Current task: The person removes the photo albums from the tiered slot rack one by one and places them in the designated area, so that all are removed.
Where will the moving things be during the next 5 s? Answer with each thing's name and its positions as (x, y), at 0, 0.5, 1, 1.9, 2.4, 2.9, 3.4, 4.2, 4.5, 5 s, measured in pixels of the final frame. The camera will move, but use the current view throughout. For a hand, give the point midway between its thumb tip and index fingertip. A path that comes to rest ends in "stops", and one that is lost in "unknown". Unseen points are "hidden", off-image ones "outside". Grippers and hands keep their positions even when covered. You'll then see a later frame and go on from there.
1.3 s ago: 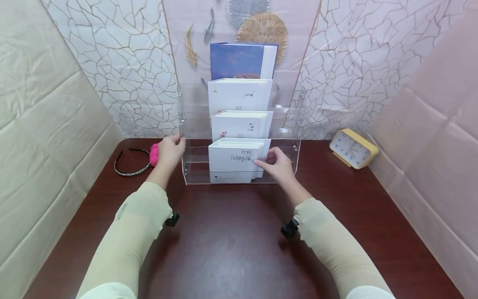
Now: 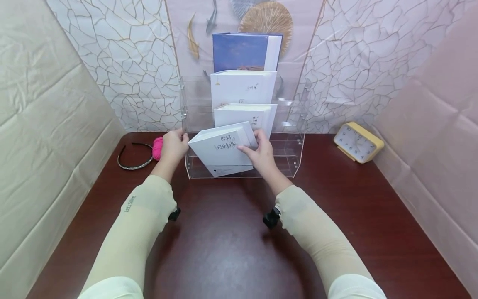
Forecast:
white photo album with black lettering: (226, 150) (233, 142) (268, 128) (337, 188) (357, 205) (356, 206) (371, 210) stops
white photo album with furniture illustration: (243, 118) (243, 118) (243, 118) (243, 118) (243, 118) (243, 118) (243, 118) (245, 132) (232, 127) (221, 126)
right hand: (249, 142) (258, 134) (293, 119) unknown

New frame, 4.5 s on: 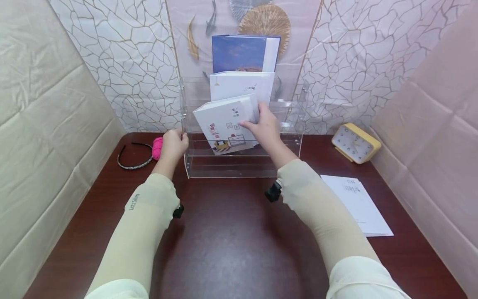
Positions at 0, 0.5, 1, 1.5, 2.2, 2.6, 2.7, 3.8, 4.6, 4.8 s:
white photo album with furniture illustration: (229, 125) (219, 124) (241, 104) (252, 103) (299, 136) (289, 198) (290, 203) stops
white photo album with tent illustration: (241, 88) (241, 88) (241, 88) (241, 88) (241, 88) (241, 88) (241, 88) (241, 88) (241, 88) (242, 103)
right hand: (251, 116) (243, 112) (268, 92) (278, 90) (322, 120) (308, 179) (308, 183) (306, 196) (274, 91) (269, 94)

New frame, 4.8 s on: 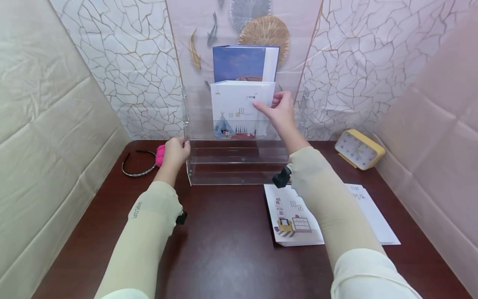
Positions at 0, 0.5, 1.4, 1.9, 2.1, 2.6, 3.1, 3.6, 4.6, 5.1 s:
white photo album with tent illustration: (241, 110) (242, 111) (226, 102) (234, 91) (241, 83) (253, 75) (257, 124) (235, 205) (231, 213) (232, 213)
right hand: (269, 101) (265, 103) (247, 88) (256, 76) (264, 67) (278, 61) (283, 112) (258, 184) (254, 194) (249, 202)

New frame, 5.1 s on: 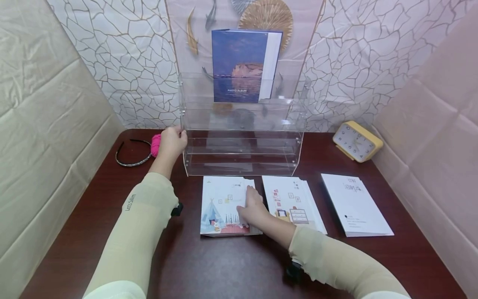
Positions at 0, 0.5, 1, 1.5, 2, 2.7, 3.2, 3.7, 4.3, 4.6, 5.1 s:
blue photo album with coastal cliff cover: (244, 67) (244, 67) (246, 67) (247, 67) (231, 57) (244, 40) (261, 33) (259, 77) (229, 192) (210, 197) (187, 204)
right hand: (248, 194) (273, 89) (276, 59) (270, 64) (257, 45) (272, 27) (292, 18) (287, 66) (249, 170) (234, 175) (211, 181)

